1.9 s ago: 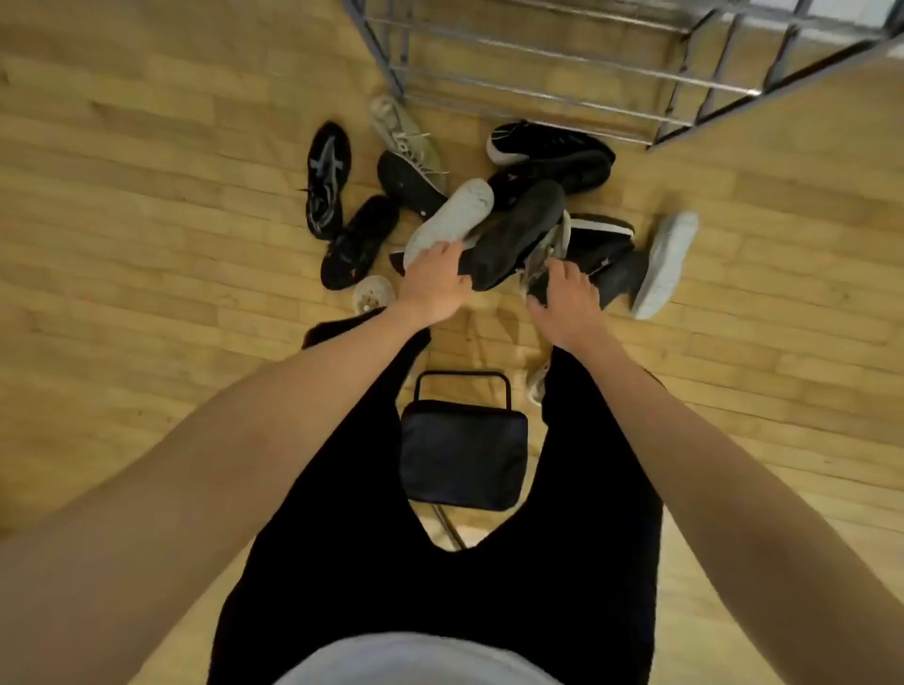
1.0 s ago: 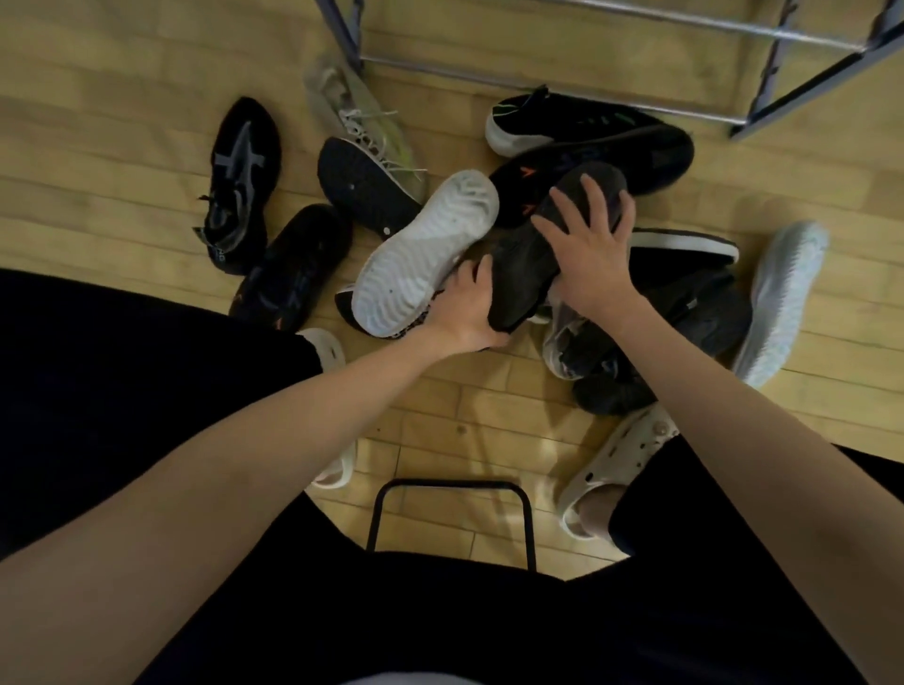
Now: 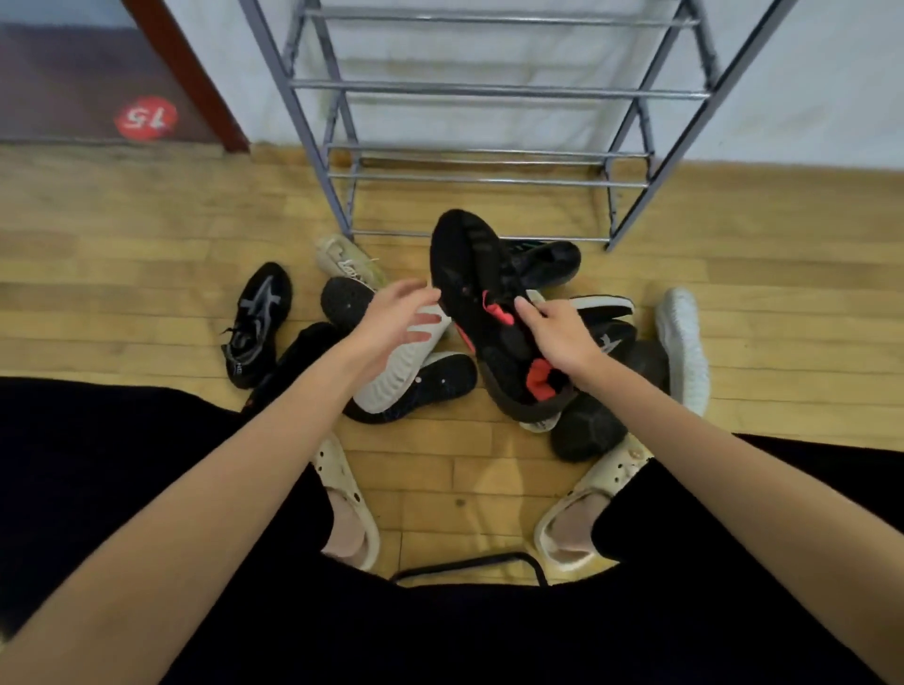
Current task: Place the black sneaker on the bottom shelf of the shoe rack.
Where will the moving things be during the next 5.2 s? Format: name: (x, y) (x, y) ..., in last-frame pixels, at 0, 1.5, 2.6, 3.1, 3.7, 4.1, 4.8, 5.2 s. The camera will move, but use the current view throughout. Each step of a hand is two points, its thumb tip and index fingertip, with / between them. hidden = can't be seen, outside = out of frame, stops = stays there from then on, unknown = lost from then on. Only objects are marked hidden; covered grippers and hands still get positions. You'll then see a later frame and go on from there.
black sneaker with red tabs: (494, 314) (538, 320) (543, 322) (537, 322) (547, 325) (510, 372) (513, 365) (491, 351)
black sneaker with red tabs: (600, 410) (606, 405) (609, 390) (601, 389) (608, 366) (562, 322) (489, 306) (474, 292)
left hand: (441, 288)/(437, 289) (499, 398)/(520, 345) (541, 391)/(492, 328) (537, 389)/(495, 343) (538, 393)/(504, 322) (459, 296)/(494, 324) (459, 302)/(475, 302) (434, 289)/(448, 291)
right hand: (518, 296)/(521, 335) (605, 391)/(626, 402) (605, 358)/(611, 363) (645, 353)/(644, 343) (635, 322)/(620, 327) (612, 290)/(592, 298) (533, 368)/(540, 355) (500, 363)/(523, 364)

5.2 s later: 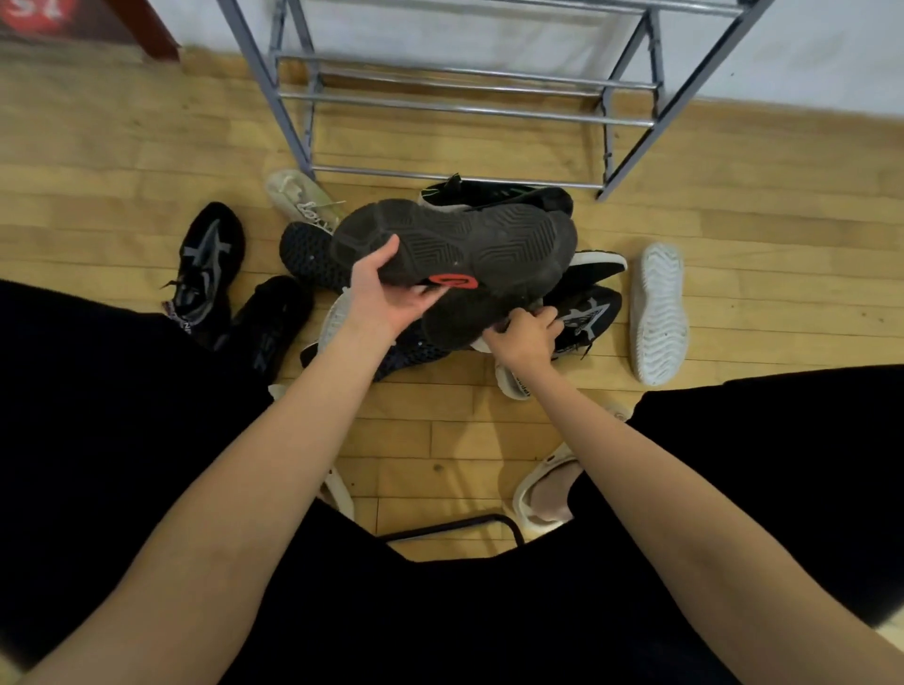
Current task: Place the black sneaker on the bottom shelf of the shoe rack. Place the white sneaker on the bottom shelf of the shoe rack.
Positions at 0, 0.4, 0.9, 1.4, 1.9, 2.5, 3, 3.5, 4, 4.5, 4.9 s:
black sneaker with red tabs: (473, 314) (511, 274) (507, 268) (545, 278) (587, 299) (608, 181) (581, 148) (573, 128) stops
black sneaker with red tabs: (455, 246) (366, 274) (365, 272) (382, 254) (429, 285) (470, 169) (472, 137) (479, 109) (482, 119) stops
white sneaker: (336, 322) (336, 322) (336, 322) (336, 322) (336, 322) (336, 322) (336, 322) (336, 322) (336, 322) (336, 322) (384, 294)
left hand: (411, 245)/(427, 246) (339, 234)/(318, 245) (384, 281)/(342, 269) (415, 263)/(371, 247) (476, 253)/(440, 258) (476, 205)/(493, 172) (485, 175)/(490, 174) (511, 138)/(515, 132) (481, 200)/(485, 184) (427, 259)/(425, 235) (412, 317)/(366, 265)
right hand: (483, 328)/(508, 328) (467, 307)/(519, 294) (422, 296)/(509, 287) (528, 271)/(514, 280) (605, 302)/(593, 300) (633, 194)/(622, 189) (598, 171)/(592, 153) (584, 150)/(582, 131) (565, 185)/(571, 175) (519, 247)/(535, 214) (506, 296)/(512, 245)

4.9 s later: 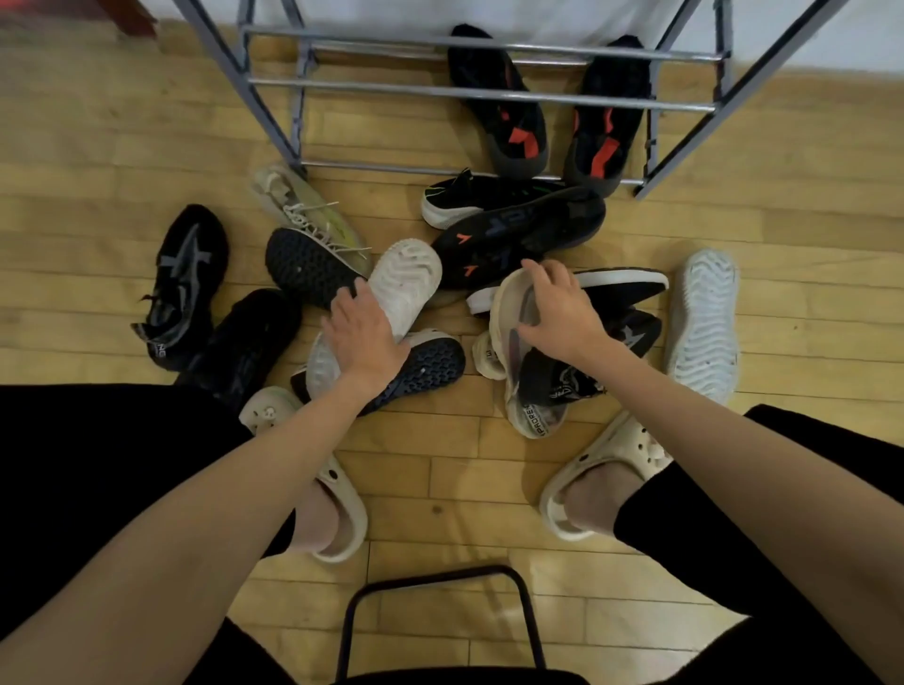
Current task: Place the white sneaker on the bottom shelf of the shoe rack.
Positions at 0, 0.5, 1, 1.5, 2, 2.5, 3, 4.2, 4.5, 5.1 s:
white sneaker: (381, 311) (411, 286) (463, 293) (487, 255) (543, 223) (598, 298) (549, 283) (405, 306) (353, 190) (326, 115)
white sneaker: (703, 328) (703, 328) (703, 328) (703, 328) (703, 328) (717, 325) (745, 253) (600, 334) (507, 246) (412, 98)
left hand: (410, 343)/(356, 283) (419, 336)/(365, 280) (451, 354)/(440, 277) (483, 298)/(502, 206) (613, 288)/(592, 270) (630, 341)/(623, 308) (570, 322)/(569, 288) (420, 298)/(384, 288) (372, 256)/(338, 205) (349, 147)/(332, 102)
right hand: (519, 324)/(529, 261) (509, 305)/(533, 292) (574, 320)/(569, 285) (577, 301)/(582, 288) (642, 291)/(626, 300) (665, 341)/(740, 316) (697, 308)/(784, 257) (629, 284)/(620, 300) (538, 254)/(532, 247) (440, 146)/(452, 129)

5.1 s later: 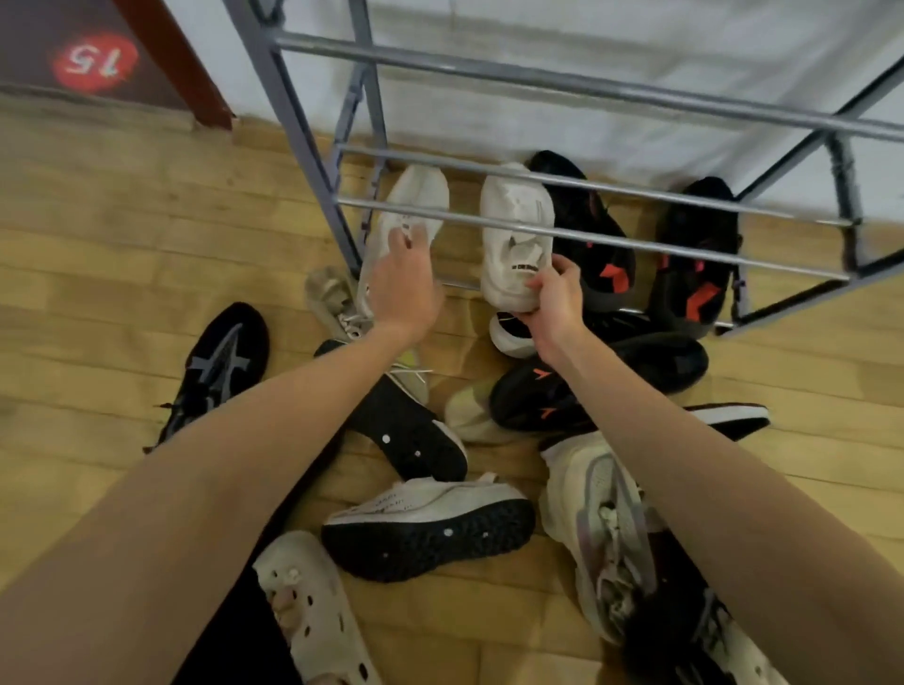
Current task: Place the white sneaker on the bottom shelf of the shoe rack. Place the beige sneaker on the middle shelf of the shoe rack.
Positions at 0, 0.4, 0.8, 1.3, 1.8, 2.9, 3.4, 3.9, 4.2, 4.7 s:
white sneaker: (405, 233) (407, 212) (408, 211) (407, 220) stops
white sneaker: (516, 237) (491, 219) (489, 225) (494, 220) stops
off-white sneaker with black sole: (428, 527) (428, 527) (428, 527) (428, 527) (441, 528) (530, 417) (541, 450) (603, 458) (834, 576) outside
off-white sneaker with black sole: (398, 421) (398, 421) (398, 421) (398, 421) (398, 421) (385, 424) (379, 426) (423, 441) (516, 475) (808, 552)
left hand: (428, 271)/(417, 224) (422, 249)/(419, 220) (408, 297)/(412, 276) (428, 425)/(425, 394) (406, 556)/(369, 495) (416, 467)/(372, 459) (450, 449)/(391, 454) (451, 515)/(398, 462) (516, 514)/(473, 449) (894, 521)/(694, 446)
right hand: (531, 282)/(541, 260) (500, 269)/(498, 249) (502, 293)/(509, 269) (575, 435)/(564, 393) (560, 546)/(538, 486) (547, 475)/(569, 432) (559, 505)/(579, 454) (602, 507)/(619, 455) (776, 570)/(750, 525) outside

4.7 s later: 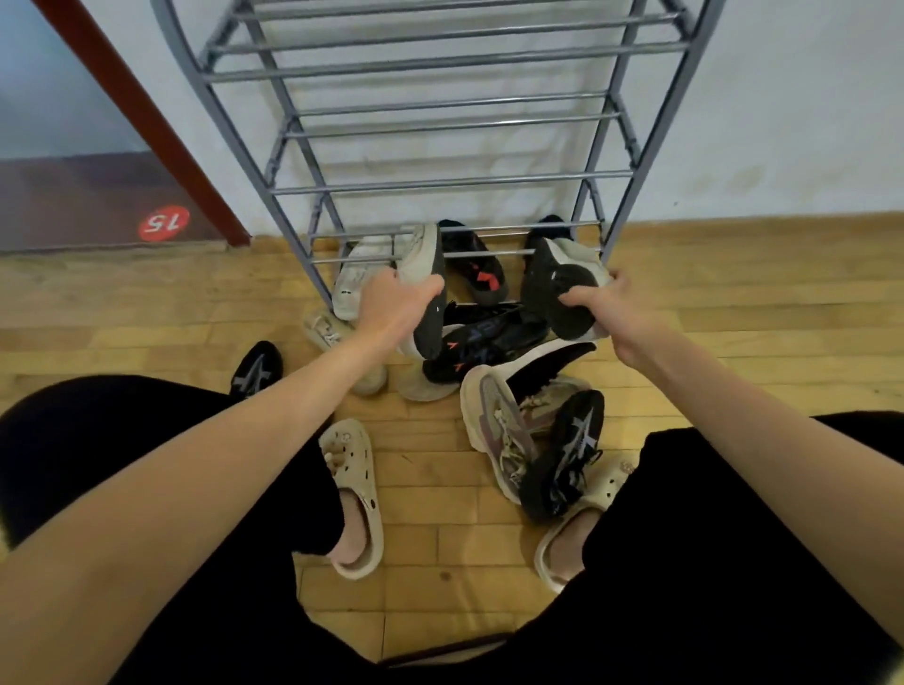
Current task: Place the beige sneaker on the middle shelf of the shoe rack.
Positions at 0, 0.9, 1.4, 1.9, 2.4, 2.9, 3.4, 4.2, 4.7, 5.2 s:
off-white sneaker with black sole: (568, 288) (555, 192) (557, 189) (560, 218) stops
off-white sneaker with black sole: (422, 290) (466, 194) (493, 184) (489, 227) stops
chunky beige sneaker: (499, 431) (499, 431) (499, 431) (499, 431) (493, 423) (494, 421) (555, 418) (567, 402) (540, 396) (474, 289)
chunky beige sneaker: (551, 403) (551, 403) (551, 403) (551, 403) (551, 403) (551, 403) (506, 416) (475, 396) (411, 352) (346, 259)
left hand: (445, 278)/(425, 291) (490, 236)/(476, 200) (515, 223)/(503, 202) (485, 266)/(482, 231) (468, 429)/(463, 409) (445, 430)/(454, 421) (500, 451)/(485, 412) (463, 375)/(464, 394) (374, 358)/(413, 371) (342, 252)/(361, 272)
right hand: (554, 298)/(578, 284) (572, 256)/(559, 231) (550, 250)/(555, 219) (541, 291)/(532, 261) (506, 437)/(521, 390) (489, 455)/(518, 393) (571, 416)/(539, 408) (574, 388)/(550, 397) (540, 377)/(524, 379) (440, 291)/(472, 279)

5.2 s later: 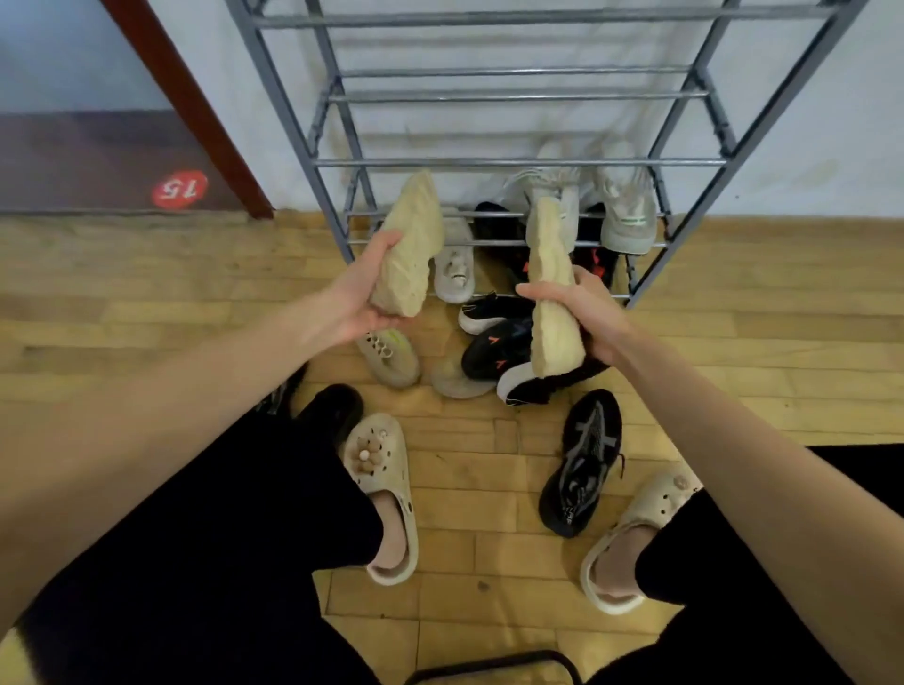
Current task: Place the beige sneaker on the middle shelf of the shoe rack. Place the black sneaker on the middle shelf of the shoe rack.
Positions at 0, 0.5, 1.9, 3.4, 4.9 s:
chunky beige sneaker: (552, 287) (477, 221) (450, 211) stops
chunky beige sneaker: (407, 244) (376, 195) (380, 218) stops
black sneaker with gray stripes: (582, 462) (582, 462) (582, 462) (574, 420) (355, 346)
black sneaker with gray stripes: (282, 391) (282, 391) (282, 391) (282, 391) (275, 369)
left hand: (405, 236)/(419, 260) (393, 209)/(361, 212) (449, 361)/(431, 353) (490, 409)/(487, 383) (292, 409)/(244, 387)
right hand: (516, 288)/(542, 273) (448, 218)/(490, 191) (527, 344)/(536, 313) (568, 410)/(563, 419) (356, 351)/(351, 359)

